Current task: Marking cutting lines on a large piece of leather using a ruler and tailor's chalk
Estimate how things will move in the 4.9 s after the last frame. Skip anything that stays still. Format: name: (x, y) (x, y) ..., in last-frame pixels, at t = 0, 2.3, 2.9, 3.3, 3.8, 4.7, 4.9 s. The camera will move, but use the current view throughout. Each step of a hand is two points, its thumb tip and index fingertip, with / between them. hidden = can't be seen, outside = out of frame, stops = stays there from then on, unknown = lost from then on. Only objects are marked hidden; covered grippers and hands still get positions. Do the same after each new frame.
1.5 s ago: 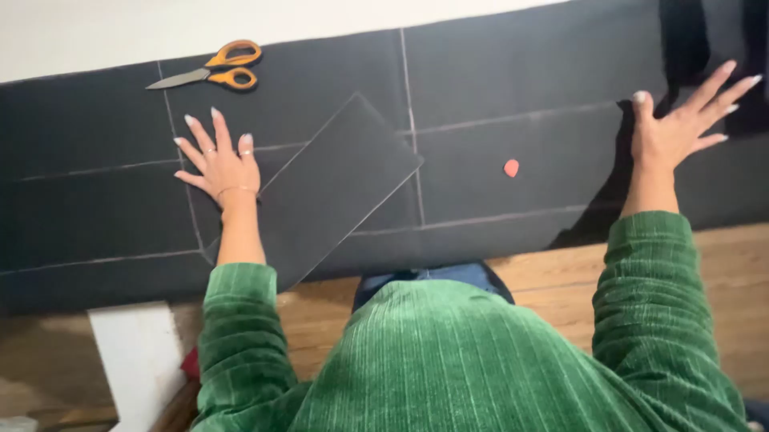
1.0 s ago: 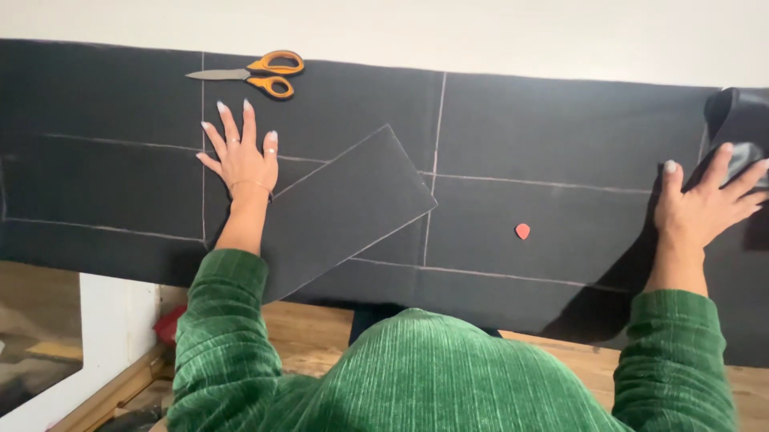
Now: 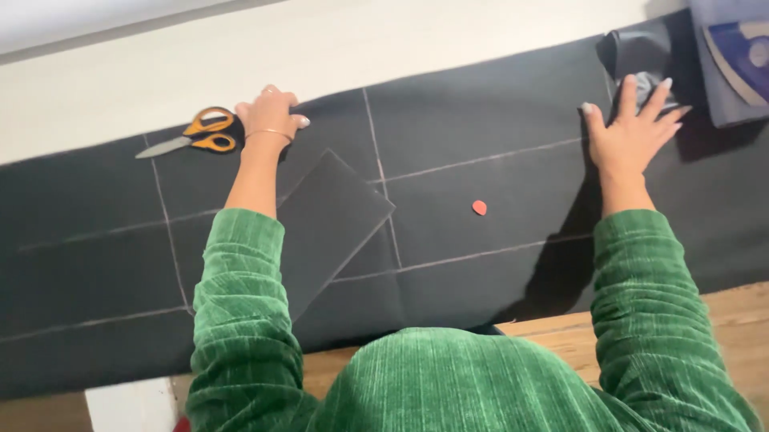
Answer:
large black leather sheet: (384, 198) (52, 309) stops
black rectangular template: (312, 234) (158, 298) (113, 295) (117, 294) (99, 311) (91, 314) (91, 314)
left hand: (306, 120)/(296, 113) (40, 319)/(43, 300) (27, 355)/(2, 344) (24, 340)/(14, 329) outside stops
right hand: (586, 107)/(630, 78) (378, 218)/(370, 223) (195, 298)/(204, 299) (158, 315)/(173, 315) (157, 332)/(162, 329) (55, 349)/(23, 326) (70, 362)/(61, 337)

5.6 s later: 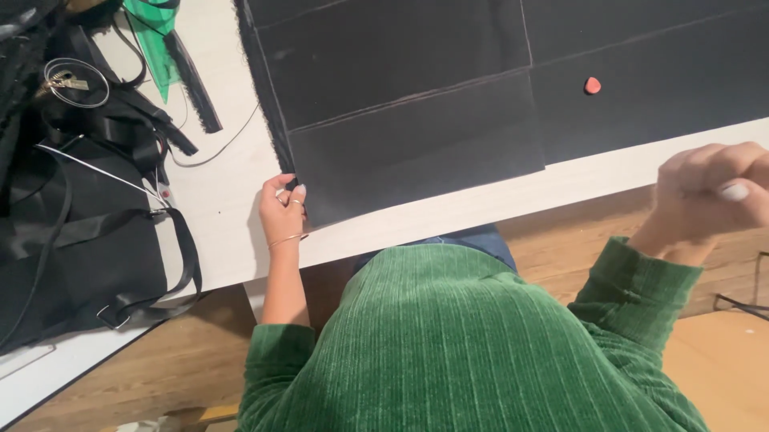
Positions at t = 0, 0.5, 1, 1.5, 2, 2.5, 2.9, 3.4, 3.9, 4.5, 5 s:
black rectangular template: (421, 146) (421, 146) (421, 146) (421, 146) (422, 142) (346, 157) (387, 138) (394, 134) (490, 122) (678, 80) (699, 76)
red tailor's chalk: (592, 85) (592, 85) (592, 85) (592, 85) (592, 85) (592, 85) (597, 90) (711, 91) outside hidden hidden
left hand: (299, 188)/(293, 181) (297, 189)/(293, 180) (294, 198)/(292, 190) (297, 191)/(291, 187) (300, 187)/(284, 178) (229, 198)/(213, 190) (277, 177)/(277, 167) (277, 171)/(283, 175) (397, 156)/(374, 153) (548, 141)/(537, 127) (565, 134)/(563, 125)
right hand: (724, 190)/(745, 177) (710, 206)/(684, 129) (619, 140)/(605, 160) (463, 188)/(483, 191) (454, 188)/(458, 185) (553, 149)/(535, 146) (595, 102)/(607, 86) (682, 84)/(705, 82) outside outside outside

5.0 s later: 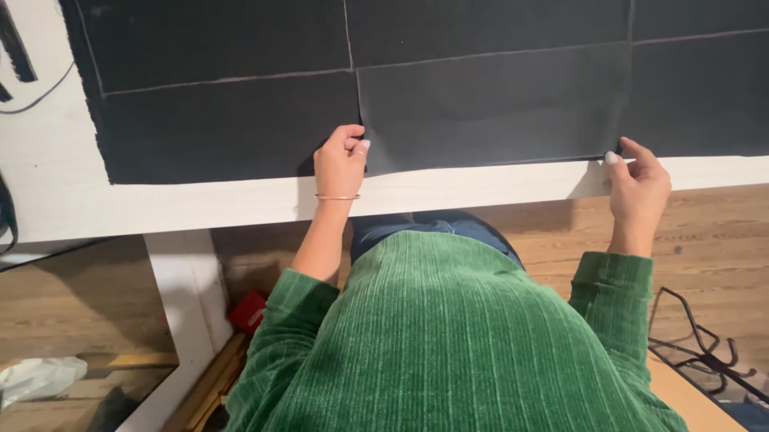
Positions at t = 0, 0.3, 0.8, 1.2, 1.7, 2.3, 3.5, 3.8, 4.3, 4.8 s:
black rectangular template: (495, 108) (496, 109) (494, 110) (493, 113) (494, 109) (500, 108) (500, 108) (500, 108) (509, 103) (569, 113)
left hand: (361, 143)/(362, 134) (359, 143)/(361, 132) (356, 143)/(354, 132) (354, 146)/(352, 133) (358, 145)/(355, 132) (333, 141)/(329, 129) (337, 139)/(338, 125) (356, 131)/(353, 111) (376, 135)/(343, 110) (432, 133)/(410, 128)
right hand: (612, 156)/(620, 139) (658, 134)/(661, 127) (574, 149)/(601, 110) (571, 144)/(599, 106) (575, 126)/(602, 92) (737, 174)/(734, 137) (624, 155)/(651, 174) (651, 148)/(670, 129) (690, 101)/(716, 91) outside

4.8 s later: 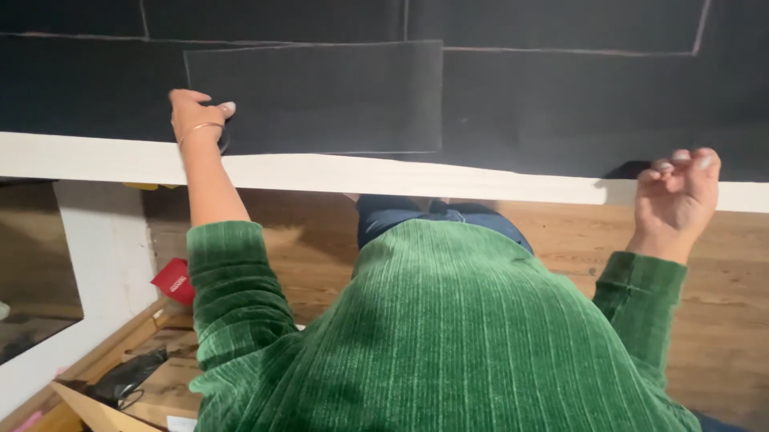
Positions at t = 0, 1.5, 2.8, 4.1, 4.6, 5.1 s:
black rectangular template: (318, 98) (485, 87) (547, 109) stops
left hand: (226, 106)/(198, 98) (388, 91)/(370, 82) (411, 121)/(399, 105) (415, 120)/(399, 98) stops
right hand: (692, 153)/(697, 159) (728, 161)/(713, 163) (641, 176)/(652, 155) (649, 167)/(660, 152) stops

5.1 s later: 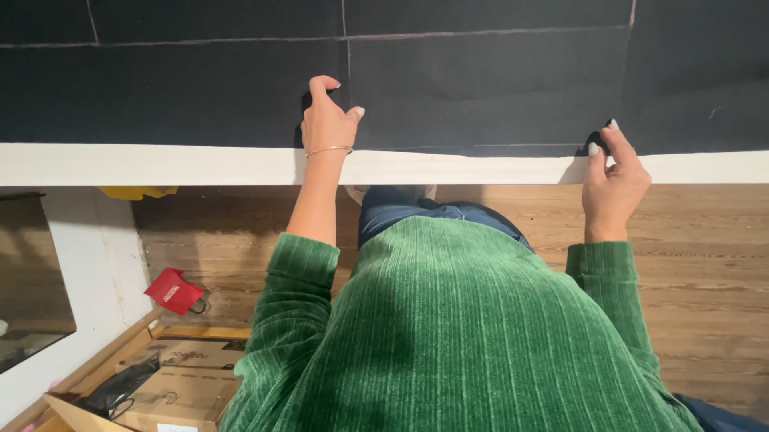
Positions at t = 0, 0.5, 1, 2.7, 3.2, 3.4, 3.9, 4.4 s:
left hand: (359, 112)/(335, 87) (346, 110)/(319, 92) (351, 107)/(323, 86) (284, 106)/(284, 101) (277, 108)/(284, 103) (265, 126)/(272, 120) (189, 148)/(196, 140) (101, 141)/(95, 125)
right hand: (600, 149)/(604, 130) (606, 147)/(609, 129) (606, 147)/(606, 130) (751, 251)/(750, 267) (678, 148)/(698, 194) (702, 117)/(707, 151) (421, 137)/(440, 140) (296, 69)/(290, 87)

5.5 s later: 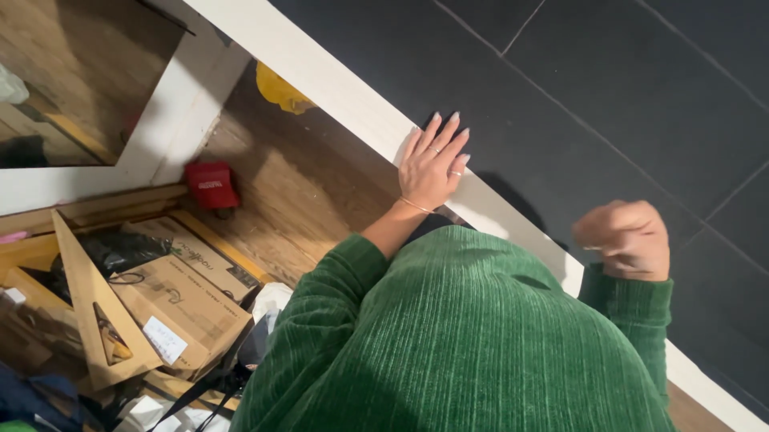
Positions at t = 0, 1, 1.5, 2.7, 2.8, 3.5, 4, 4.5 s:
left hand: (466, 152)/(468, 129) (465, 153)/(466, 124) (592, 206)/(621, 179) outside outside outside outside outside
right hand: (612, 238)/(612, 250) (648, 324)/(624, 322) (719, 347)/(725, 325) outside outside outside outside outside

